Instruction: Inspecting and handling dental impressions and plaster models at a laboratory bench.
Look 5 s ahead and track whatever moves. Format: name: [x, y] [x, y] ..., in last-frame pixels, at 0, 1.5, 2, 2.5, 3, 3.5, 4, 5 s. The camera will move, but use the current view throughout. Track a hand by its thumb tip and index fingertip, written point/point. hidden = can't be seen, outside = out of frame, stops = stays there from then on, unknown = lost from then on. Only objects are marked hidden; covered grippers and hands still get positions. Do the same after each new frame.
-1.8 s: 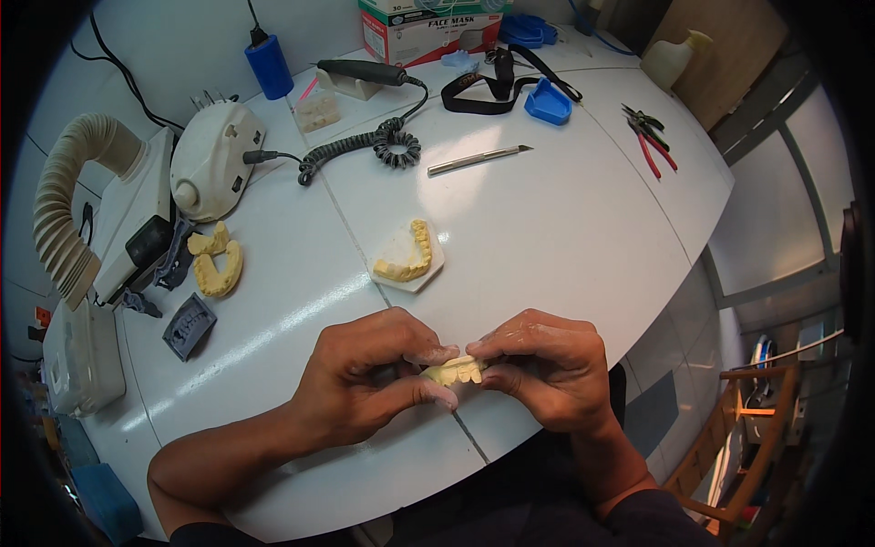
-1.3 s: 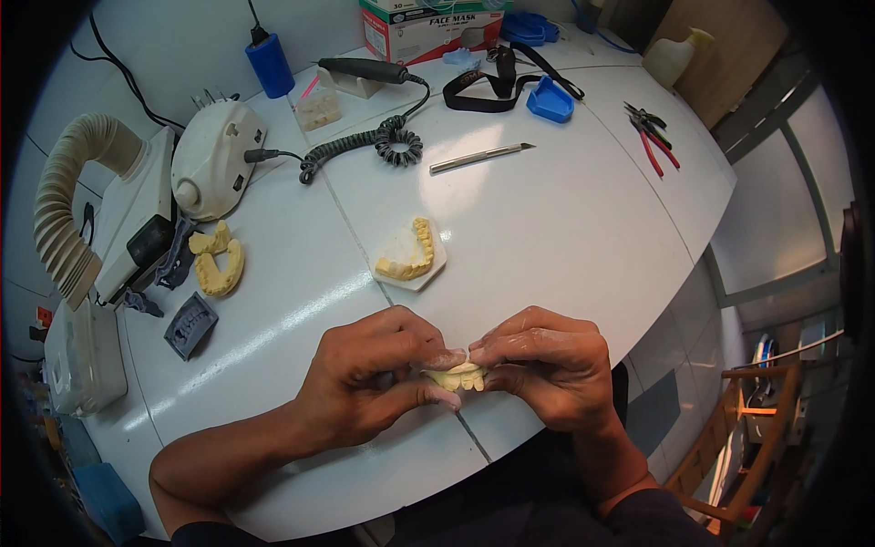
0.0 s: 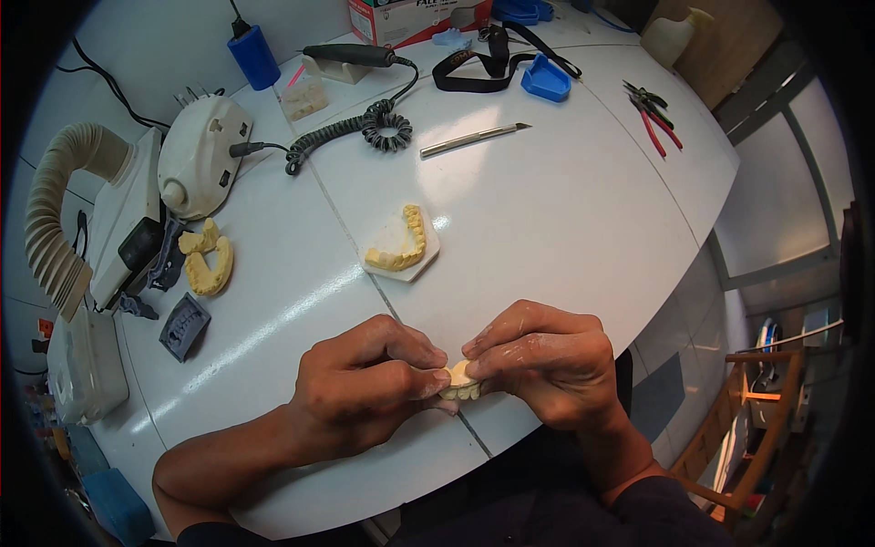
yellow plaster dental arch half: [450, 386] [434, 359] [432, 360] [422, 358] [417, 357] [422, 337] [444, 148] [378, 180]
yellow plaster dental arch half: [466, 380] [469, 356] [471, 357] [473, 354] [471, 349] [473, 323] [483, 104] [428, 187]
left hand: [447, 405]/[425, 388] [441, 385]/[441, 345] [439, 384]/[443, 346] [436, 374]/[434, 334] [426, 359]/[425, 325] [431, 325]/[434, 301] [439, 107]/[438, 124] [363, 152]/[374, 147]
right hand: [483, 375]/[471, 370] [474, 381]/[468, 332] [474, 378]/[468, 333] [472, 386]/[467, 334] [473, 386]/[456, 317] [473, 359]/[465, 295] [477, 113]/[457, 97] [427, 187]/[407, 176]

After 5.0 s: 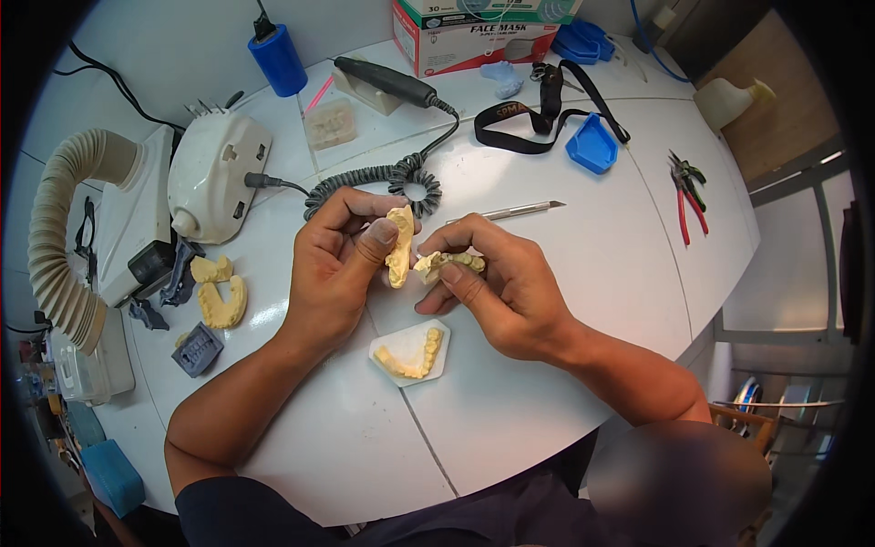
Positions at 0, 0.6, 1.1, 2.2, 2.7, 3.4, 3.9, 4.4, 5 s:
yellow plaster dental arch half: [399, 248] [428, 266] [418, 237] [423, 252] [423, 254] [419, 254] [420, 263] [420, 264] [424, 253]
yellow plaster dental arch half: [448, 265] [469, 228] [457, 212] [457, 239] [456, 240] [449, 250] [451, 259] stops
left hand: [388, 219]/[399, 205] [421, 264]/[422, 225] [422, 254]/[410, 215] [423, 279]/[414, 242] [425, 280]/[421, 244] [421, 273]/[416, 242] [425, 283]/[419, 250] [425, 283]/[426, 250] [424, 287]/[432, 262]
right hand: [447, 266]/[429, 250] [468, 232]/[463, 212] [481, 202]/[462, 191] [463, 241]/[441, 216] [462, 245]/[442, 223] [460, 257]/[436, 229] [460, 270]/[434, 242] [461, 271]/[438, 244] [465, 279]/[466, 253]

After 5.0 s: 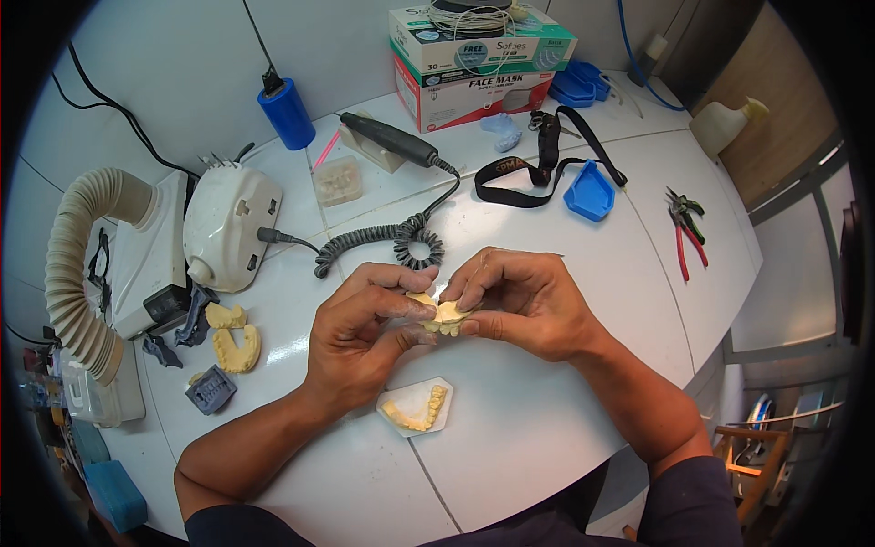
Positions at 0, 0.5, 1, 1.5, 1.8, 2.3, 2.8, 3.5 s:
yellow plaster dental arch half: [427, 309] [424, 311] [424, 315] [426, 317] [426, 317] [427, 318] [436, 331] [431, 323]
left hand: [427, 340]/[433, 318] [423, 339]/[433, 334] [427, 343]/[435, 340] [429, 343]/[435, 342] [429, 343]/[435, 342] [427, 340]/[431, 340] [432, 347]/[432, 335] [431, 341]/[426, 323]
right hand: [465, 333]/[465, 309] [470, 333]/[470, 329] [470, 337]/[470, 333] [472, 336]/[473, 332] [473, 335]/[473, 331] [475, 326]/[467, 326] [476, 323]/[465, 323] [466, 329]/[461, 316]

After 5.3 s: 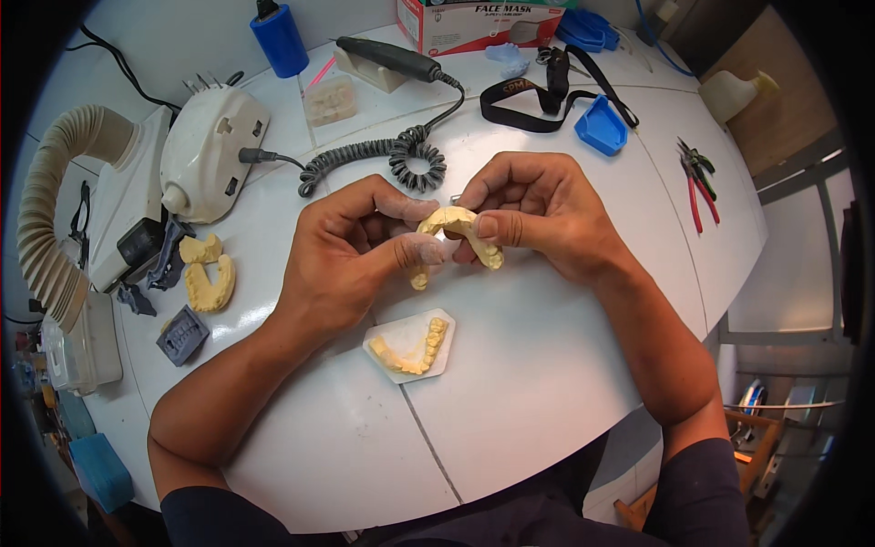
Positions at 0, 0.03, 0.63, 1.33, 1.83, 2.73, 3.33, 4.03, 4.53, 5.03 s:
yellow plaster dental arch half: [425, 239] [423, 242] [418, 253] [418, 255] [418, 256] [413, 233] [418, 222] stops
yellow plaster dental arch half: [473, 232] [472, 235] [474, 231] [474, 233] [475, 234] [482, 203] [483, 200] [476, 200] [464, 206] [456, 202]
left hand: [439, 249]/[431, 217] [437, 249]/[431, 218] [430, 225]/[430, 210] [431, 229]/[432, 216] [433, 230]/[433, 217] [418, 213]/[427, 194] [424, 220]/[428, 179] [426, 229]/[424, 185] [428, 227]/[428, 189] [431, 233]/[428, 196]
right hand: [475, 228]/[465, 209] [475, 228]/[464, 210] [471, 216]/[462, 202] [471, 217]/[463, 209] [470, 219]/[462, 209] [485, 188]/[457, 178] [483, 178]/[455, 178] [476, 182]/[451, 174] [468, 203]/[446, 172] [466, 201]/[439, 185]

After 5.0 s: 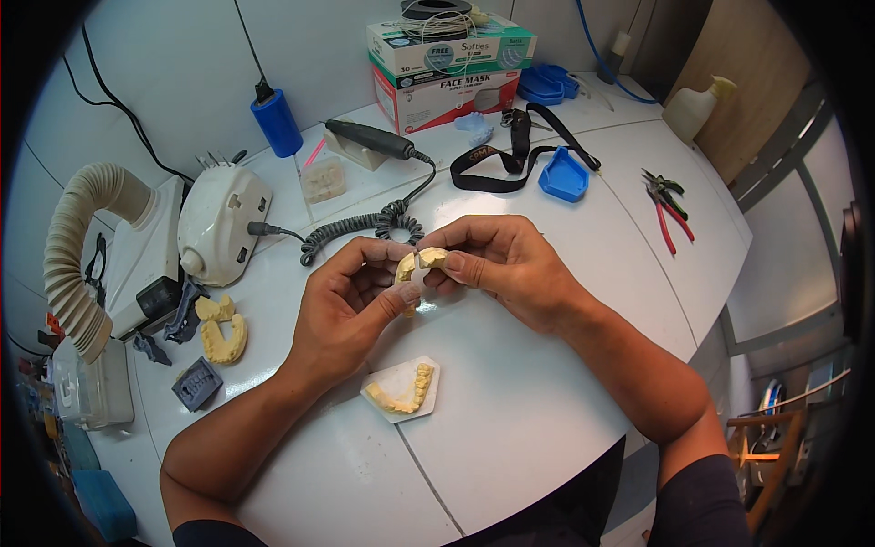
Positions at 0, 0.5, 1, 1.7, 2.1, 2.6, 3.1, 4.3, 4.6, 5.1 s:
yellow plaster dental arch half: [436, 260] [443, 260] [444, 261] [434, 261] [436, 264] [438, 272] [440, 277] stops
left hand: [416, 288]/[412, 257] [408, 279]/[410, 252] [413, 285]/[412, 254] [420, 293]/[414, 259] [422, 298]/[415, 264] [421, 306]/[417, 269] [421, 308]/[420, 271] stops
right hand: [443, 258]/[421, 247] [447, 246]/[420, 247] [449, 245]/[421, 248] [441, 260]/[423, 251] [440, 270]/[422, 253] [443, 283]/[431, 258] [447, 289]/[435, 263] [447, 288]/[435, 262] [445, 288]/[442, 258] [446, 298]/[451, 264]

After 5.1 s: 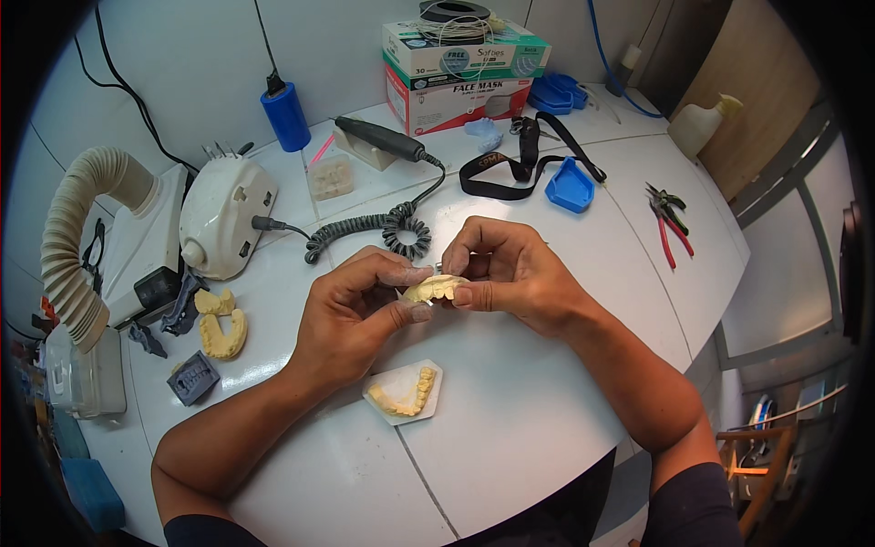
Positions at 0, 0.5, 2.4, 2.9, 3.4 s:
yellow plaster dental arch half: [420, 291] [421, 291] [420, 310] [421, 311] [435, 287]
yellow plaster dental arch half: [448, 287] [452, 295] [463, 295] [464, 296] [470, 309]
left hand: [423, 314]/[427, 279] [423, 312]/[431, 274] [428, 304]/[434, 280] [428, 307]/[436, 282] [438, 297]/[435, 284]
right hand: [452, 302]/[456, 269] [454, 304]/[461, 280] [455, 279]/[454, 273] [456, 280]/[452, 274] [472, 303]/[469, 291]

